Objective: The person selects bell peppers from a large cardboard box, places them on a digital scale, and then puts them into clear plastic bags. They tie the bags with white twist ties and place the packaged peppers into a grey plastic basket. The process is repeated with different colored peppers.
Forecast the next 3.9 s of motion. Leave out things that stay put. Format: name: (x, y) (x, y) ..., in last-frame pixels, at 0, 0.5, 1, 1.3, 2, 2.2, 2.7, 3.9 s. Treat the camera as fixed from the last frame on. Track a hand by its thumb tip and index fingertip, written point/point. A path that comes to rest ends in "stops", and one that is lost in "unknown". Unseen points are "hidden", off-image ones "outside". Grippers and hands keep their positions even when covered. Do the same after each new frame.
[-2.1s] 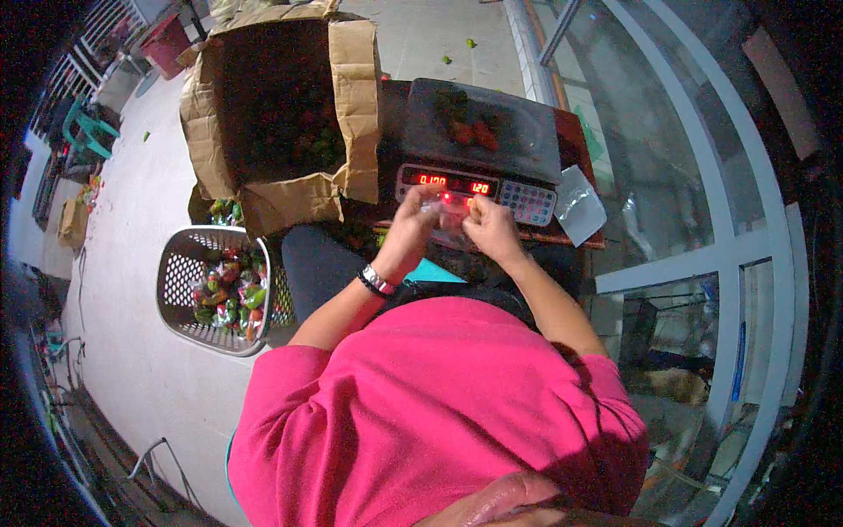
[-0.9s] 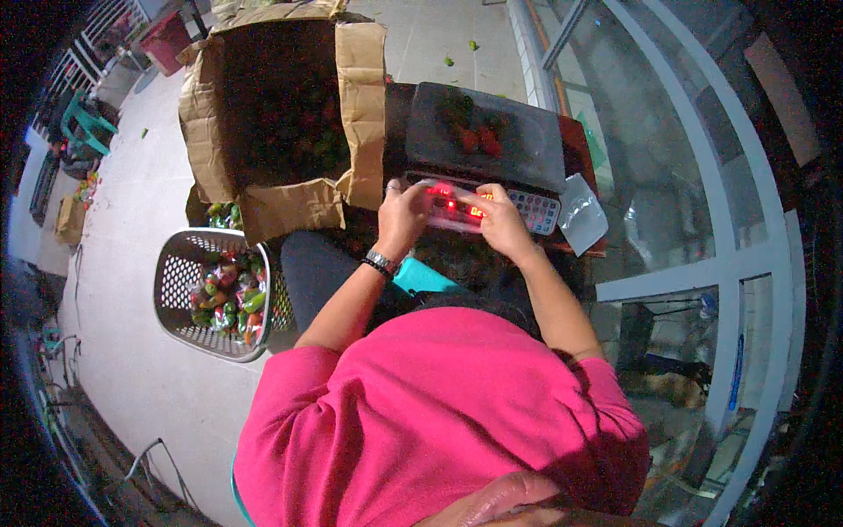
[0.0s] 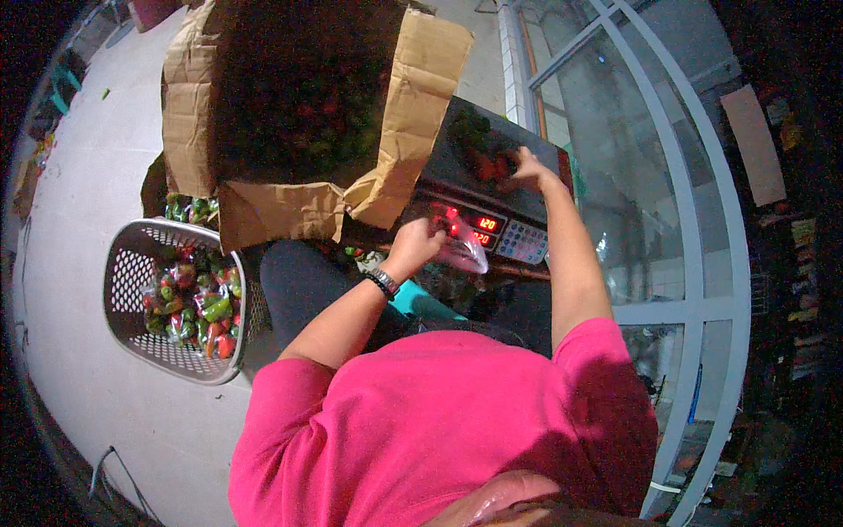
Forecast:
clear plastic bag: (460, 245) (453, 251) (476, 266) (460, 271) (421, 260) (410, 261) (464, 264) (505, 154)
red and green pepper pair: (498, 166) (472, 239) (473, 262) (459, 279) (411, 260) (396, 263) hidden hidden
dark green peppers: (468, 130) (468, 130) (468, 130) (468, 130) (468, 130) (468, 130) (468, 130) (519, 141)
left hand: (440, 232)/(426, 233) (446, 240)/(446, 226) (459, 256)/(475, 221) (450, 254)/(465, 221) (471, 276)/(490, 239) (465, 275)/(483, 239) (454, 255)/(468, 213) (502, 126)/(529, 100)
right hand: (505, 181)/(513, 153) (490, 263)/(474, 236) (481, 250)/(483, 244) (470, 164)/(489, 153) (448, 245)/(435, 244) (437, 248)/(427, 248) (475, 242)/(467, 236) (517, 161)/(504, 144)

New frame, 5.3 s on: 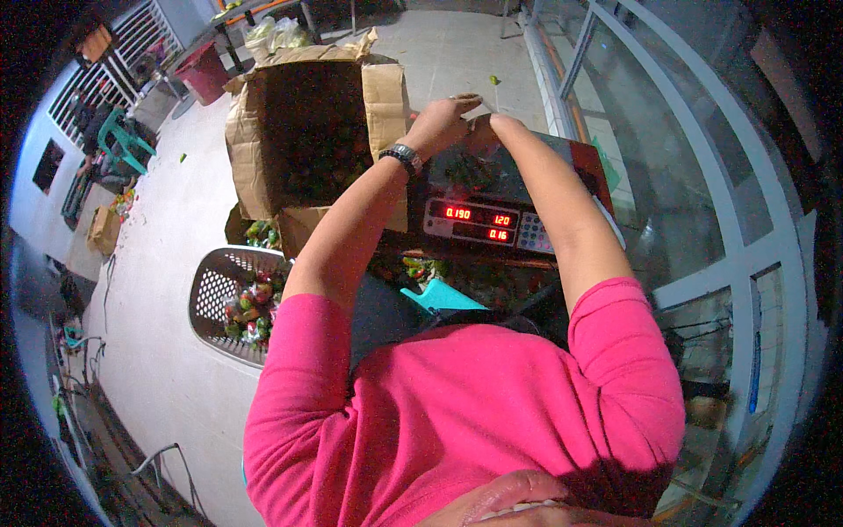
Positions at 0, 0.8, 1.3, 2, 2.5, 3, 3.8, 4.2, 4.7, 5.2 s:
clear plastic bag: (470, 161) (479, 161) (458, 229) (475, 276) (407, 314) (458, 253) (478, 241) (468, 235) (473, 214) (474, 220)
dark green peppers: (461, 171) (470, 173) (443, 260) hidden hidden hidden hidden hidden hidden hidden
left hand: (470, 123)/(479, 99) (453, 113)/(483, 97) (415, 175)/(397, 172) (455, 325)/(480, 246) (463, 362)/(493, 336) (483, 300)/(495, 290) (462, 215)/(461, 211) (451, 193)/(463, 204) (448, 199)/(449, 201) (456, 196)/(454, 201)
right hand: (467, 142)/(466, 141) (497, 145)/(496, 139) (504, 165)/(491, 157) (490, 305)/(506, 283) (444, 307)/(488, 298) (394, 170)/(410, 172) (500, 222)/(478, 227) (505, 246)/(486, 218) (503, 261)/(474, 245) (510, 224)/(470, 228)

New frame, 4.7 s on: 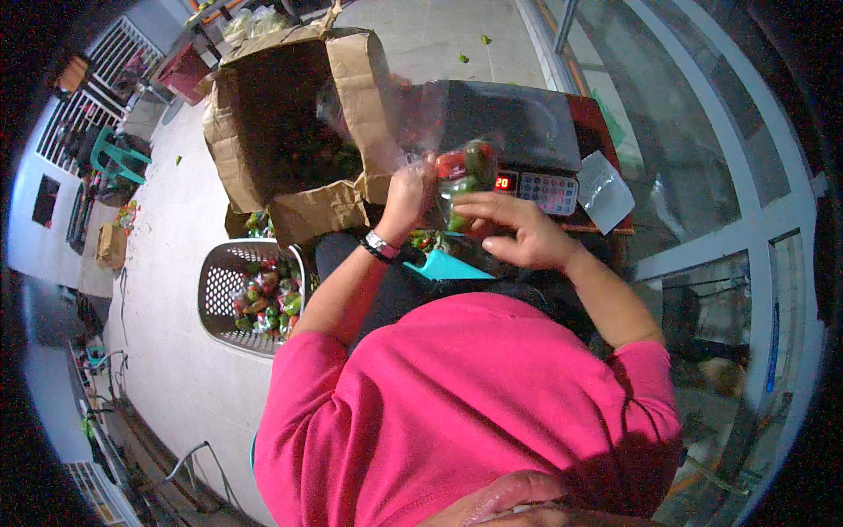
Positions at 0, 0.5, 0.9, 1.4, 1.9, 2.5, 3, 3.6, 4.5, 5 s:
clear plastic bag: (461, 182) (462, 188) (457, 206) (451, 158) (468, 201) (461, 187) (478, 221) (452, 267) (419, 290) (434, 272)
left hand: (435, 168)/(437, 169) (441, 165)/(440, 169) (434, 177)/(445, 170) (428, 158)/(433, 146) (443, 184)/(449, 178) (427, 167)/(443, 173) (467, 195)/(469, 179) (468, 240)/(470, 236) (460, 261)/(447, 266) (467, 229)/(456, 237)
right hand: (496, 231)/(462, 215) (500, 189)/(460, 197) (502, 213)/(473, 173) (496, 227)/(454, 215) (493, 201)/(487, 154) (496, 202)/(463, 183) (485, 190)/(453, 209) (479, 173)/(479, 184) (499, 229)/(497, 251) (502, 200)/(489, 197)

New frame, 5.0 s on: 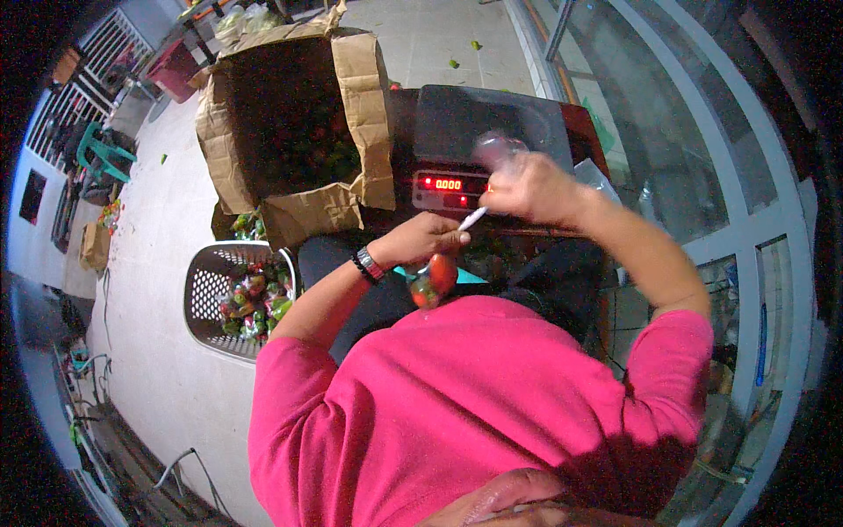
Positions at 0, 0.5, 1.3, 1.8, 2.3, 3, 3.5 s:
clear plastic bag: (433, 277) (517, 126) (513, 262) (506, 109) (507, 163) (464, 180) (451, 213)
left hand: (466, 234)/(454, 242) (527, 280)/(538, 257) (506, 233)/(584, 209) (548, 285)/(560, 256) (476, 140)/(479, 119) (473, 148)/(463, 146) (466, 185)/(456, 180)
right hand: (503, 205)/(491, 203) (504, 70)/(524, 68) (563, 54)/(571, 57) (516, 20)/(527, 17) (522, 43)/(528, 40) (544, 77)/(536, 95) (538, 135)/(537, 131)

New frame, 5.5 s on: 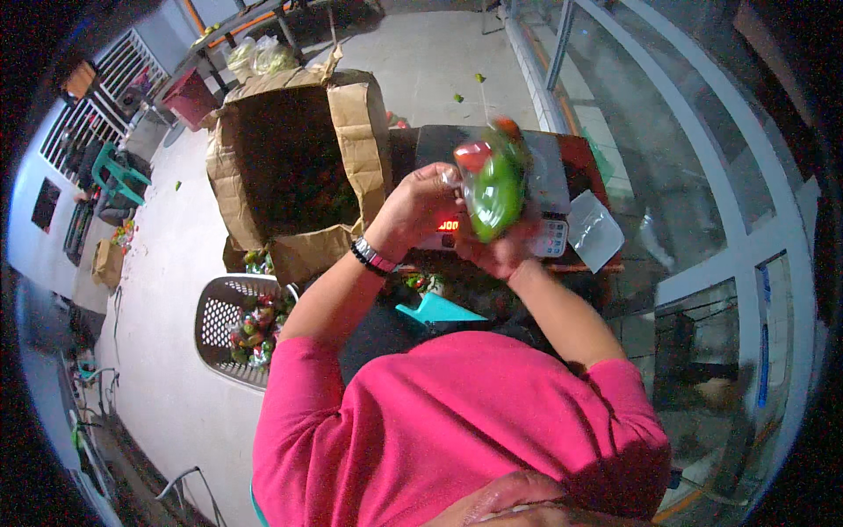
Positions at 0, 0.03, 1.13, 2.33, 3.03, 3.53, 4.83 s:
clear plastic bag: (491, 182) (494, 197) (465, 98) (447, 177) (438, 179) (443, 178) (447, 182)
left hand: (450, 171)/(457, 173) (449, 180)/(454, 181) (444, 129)/(452, 126) (444, 165)/(446, 163) (440, 156)/(438, 156) (440, 159)/(440, 157) (445, 163)/(452, 166)
right hand: (475, 202)/(466, 210) (478, 196)/(470, 203) (470, 147)/(459, 156) (456, 167)/(460, 158) (447, 160)/(453, 155) (448, 160)/(456, 155) (457, 165)/(459, 158)

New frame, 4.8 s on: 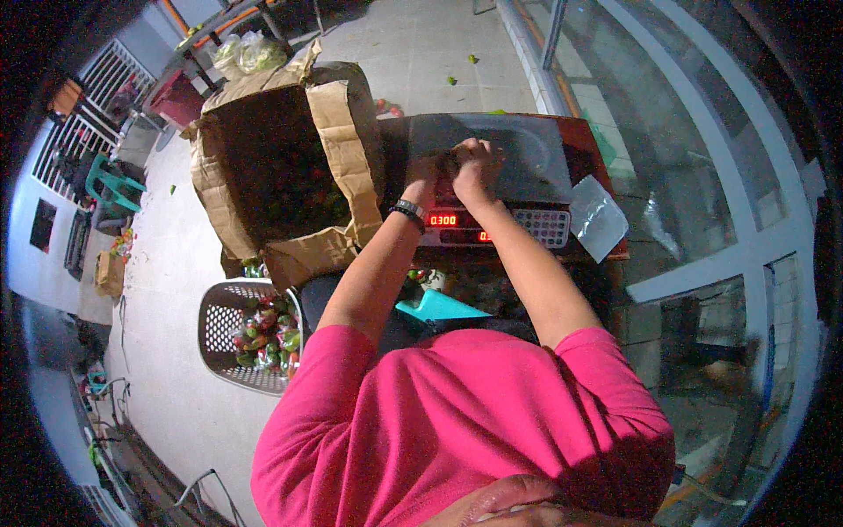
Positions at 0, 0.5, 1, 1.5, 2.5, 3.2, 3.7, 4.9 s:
clear plastic bag: (445, 174) (444, 173) (461, 177) (458, 177) (260, 327) (249, 318) (249, 318) hidden
left hand: (442, 154)/(449, 157) (453, 182)/(455, 180) (457, 183)/(462, 186) (455, 175)/(465, 177) (249, 308)/(248, 306) (343, 161)/(337, 160) (330, 153)/(322, 145) (447, 184)/(485, 186)
right hand: (455, 157)/(456, 149) (463, 163)/(462, 151) (479, 173)/(476, 163) (476, 177)/(480, 172) (545, 239)/(553, 228) (552, 264)/(557, 253) (475, 241)/(478, 234) (553, 181)/(555, 155)

